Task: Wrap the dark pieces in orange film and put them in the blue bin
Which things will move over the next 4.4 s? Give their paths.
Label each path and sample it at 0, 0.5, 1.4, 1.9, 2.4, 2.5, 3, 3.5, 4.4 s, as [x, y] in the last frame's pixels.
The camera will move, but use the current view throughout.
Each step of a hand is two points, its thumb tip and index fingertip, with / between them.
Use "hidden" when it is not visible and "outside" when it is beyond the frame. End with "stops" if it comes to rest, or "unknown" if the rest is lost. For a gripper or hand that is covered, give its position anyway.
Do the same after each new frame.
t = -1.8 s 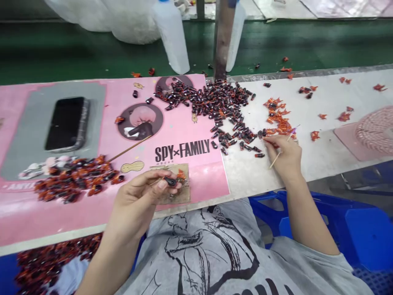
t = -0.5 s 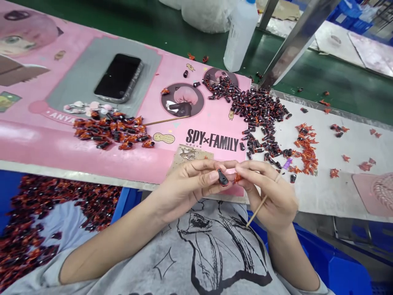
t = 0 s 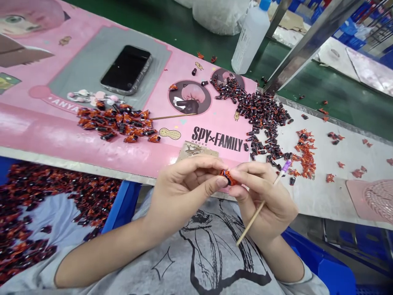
wooden applicator stick with purple tip: [264, 202] [254, 202] [289, 208] [249, 173] [229, 167] [235, 166] [234, 176] [239, 174] [327, 183]
dark plastic piece: [225, 178] [220, 185] hidden hidden [188, 89] stops
orange plastic piece: [228, 175] [223, 185] hidden hidden [185, 86] stops
dark plastic piece: [204, 83] [204, 83] [204, 83] [205, 86] [183, 156] [188, 159] [192, 160] [196, 165] [198, 168]
left hand: [239, 179]/[232, 171] [221, 173]/[227, 182] [206, 92]/[201, 82] [209, 96]/[206, 90] [185, 152]/[184, 146] [189, 156]/[186, 150] [193, 156]/[191, 150] [199, 162]/[197, 153] [205, 164]/[203, 161]
right hand: [227, 186]/[228, 172] [224, 181]/[216, 180] [290, 179]/[290, 150] [230, 171]/[230, 171] [212, 163]/[208, 165] [217, 162]/[211, 163] [209, 166]/[201, 167] [214, 165]/[206, 165] [323, 164]/[310, 169]

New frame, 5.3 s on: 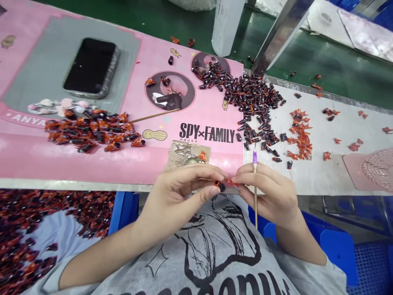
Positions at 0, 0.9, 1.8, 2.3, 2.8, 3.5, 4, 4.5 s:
wooden applicator stick with purple tip: [255, 190] [238, 187] [225, 192] [261, 168] [294, 182] [225, 159] [226, 148] [229, 149]
dark plastic piece: [220, 186] [208, 177] [201, 184] [161, 89] stops
orange plastic piece: [231, 182] [216, 175] [210, 180] [183, 127] [162, 85] stops
dark plastic piece: hidden hidden hidden hidden hidden [158, 156] [174, 165] [181, 169]
left hand: [224, 186]/[231, 181] [212, 175]/[212, 169] [201, 177]/[206, 185] [161, 89]/[161, 87] [210, 89]/[217, 91] [165, 147]/[168, 150] [176, 162]/[179, 151] [184, 166]/[183, 156]
right hand: [236, 183]/[227, 184] [208, 184]/[211, 176] [202, 183]/[196, 186] [246, 159]/[244, 150] [278, 166]/[265, 149] [202, 160]/[198, 165] [198, 149]/[200, 158] [196, 153]/[197, 161]

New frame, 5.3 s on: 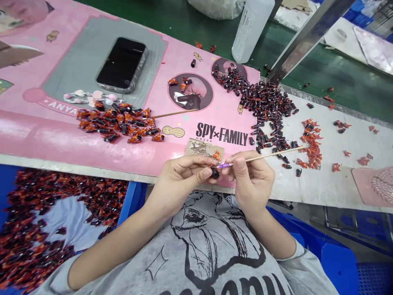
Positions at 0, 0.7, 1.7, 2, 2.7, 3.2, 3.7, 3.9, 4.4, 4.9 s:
wooden applicator stick with purple tip: [262, 157] [346, 174] [311, 148] [314, 148] [279, 178] [278, 190] [272, 198] [270, 203] [268, 194] [278, 171]
dark plastic piece: [214, 173] [199, 170] [228, 177] [228, 175] [240, 170] [239, 169] [234, 178] [233, 183] [229, 180] hidden
orange plastic piece: hidden hidden hidden [305, 144] [256, 159] [250, 165] [242, 177] [241, 182] [246, 181] hidden
left hand: [222, 170]/[216, 163] [214, 167]/[211, 160] [246, 173]/[240, 170] [245, 171]/[241, 170] [260, 163]/[250, 159] [253, 168]/[247, 161] [243, 172]/[247, 177] [239, 174]/[247, 181] [250, 176]/[243, 177] [203, 94]/[204, 81]
right hand: [236, 155]/[228, 164] [353, 156]/[326, 157] [303, 148]/[295, 146] [305, 145]/[301, 146] [252, 162]/[255, 151] [244, 178]/[252, 162] [239, 178]/[241, 172] [238, 183]/[238, 172] [236, 180]/[242, 179] [257, 158]/[260, 144]

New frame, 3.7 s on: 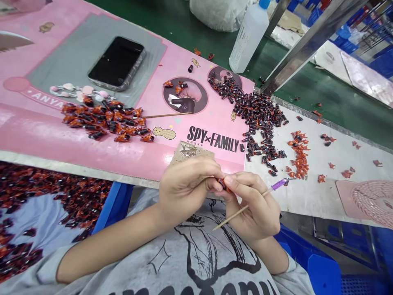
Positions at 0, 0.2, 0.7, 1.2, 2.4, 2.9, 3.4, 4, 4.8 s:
wooden applicator stick with purple tip: [249, 205] [247, 210] [247, 201] [262, 178] [311, 211] [254, 178] [226, 164] [239, 173] [226, 195]
dark plastic piece: [220, 183] [218, 188] [215, 185] hidden [183, 83] stops
dark plastic piece: hidden hidden hidden hidden hidden [187, 127] [166, 155] [179, 165] [179, 170]
left hand: [225, 178]/[228, 183] [221, 179]/[227, 187] [231, 182]/[225, 182] [197, 97]/[199, 85] [231, 93]/[235, 100] [193, 132]/[191, 127] [170, 155]/[171, 145] [183, 166]/[181, 158] [184, 168]/[182, 159]
right hand: [222, 184]/[221, 178] [221, 188]/[217, 177] [218, 185]/[223, 185] [243, 164]/[246, 151] [333, 193]/[285, 165] [248, 160]/[231, 163] [201, 157]/[201, 165] [210, 161]/[212, 169] [185, 183]/[188, 184]

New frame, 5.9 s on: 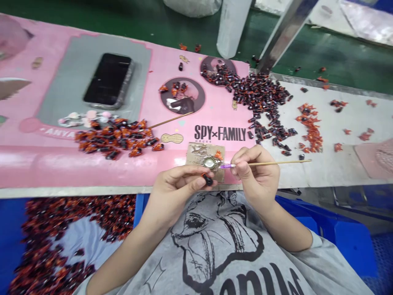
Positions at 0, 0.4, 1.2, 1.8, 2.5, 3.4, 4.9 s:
wooden applicator stick with purple tip: [265, 163] [329, 180] [315, 172] [271, 195] [262, 201] [272, 200] [347, 182]
dark plastic piece: [208, 179] [223, 181] [227, 178] [231, 190] [230, 185] [236, 191] [318, 164]
orange plastic piece: hidden hidden [273, 154] [238, 176] [233, 183] [238, 190] [318, 170]
left hand: [214, 180]/[206, 171] [230, 182]/[219, 173] [233, 177]/[226, 172] [239, 189]/[232, 181] [233, 184]/[226, 168] [244, 188]/[242, 190] [330, 150]/[301, 170]
right hand: [235, 160]/[238, 168] [320, 154]/[292, 152] [275, 161]/[278, 152] [241, 183]/[244, 179] [228, 192]/[230, 187] [238, 191]/[238, 193] [307, 174]/[317, 157]

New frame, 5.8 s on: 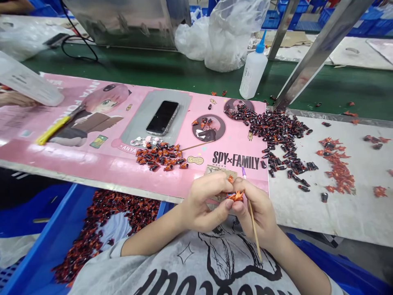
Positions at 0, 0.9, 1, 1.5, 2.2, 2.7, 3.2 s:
wooden applicator stick with purple tip: [252, 216] [294, 211] [307, 216] [310, 228] [246, 190] [254, 194] [249, 196]
dark plastic piece: [232, 197] [208, 124] hidden hidden hidden hidden hidden
orange plastic piece: [238, 196] [210, 122] hidden hidden hidden hidden hidden
dark plastic piece: hidden hidden hidden hidden [210, 170] [212, 184] [213, 186]
left hand: [237, 202]/[235, 205] [211, 126]/[211, 122] [218, 123]/[220, 117] [235, 120]/[239, 121] [212, 169]/[214, 162] [215, 184]/[213, 179] [215, 185]/[214, 179]
right hand: [233, 202]/[230, 204] [279, 189]/[271, 182] [295, 192]/[282, 185] [313, 213]/[284, 199] [227, 185]/[226, 190] [230, 186]/[228, 190] [223, 188]/[223, 192]

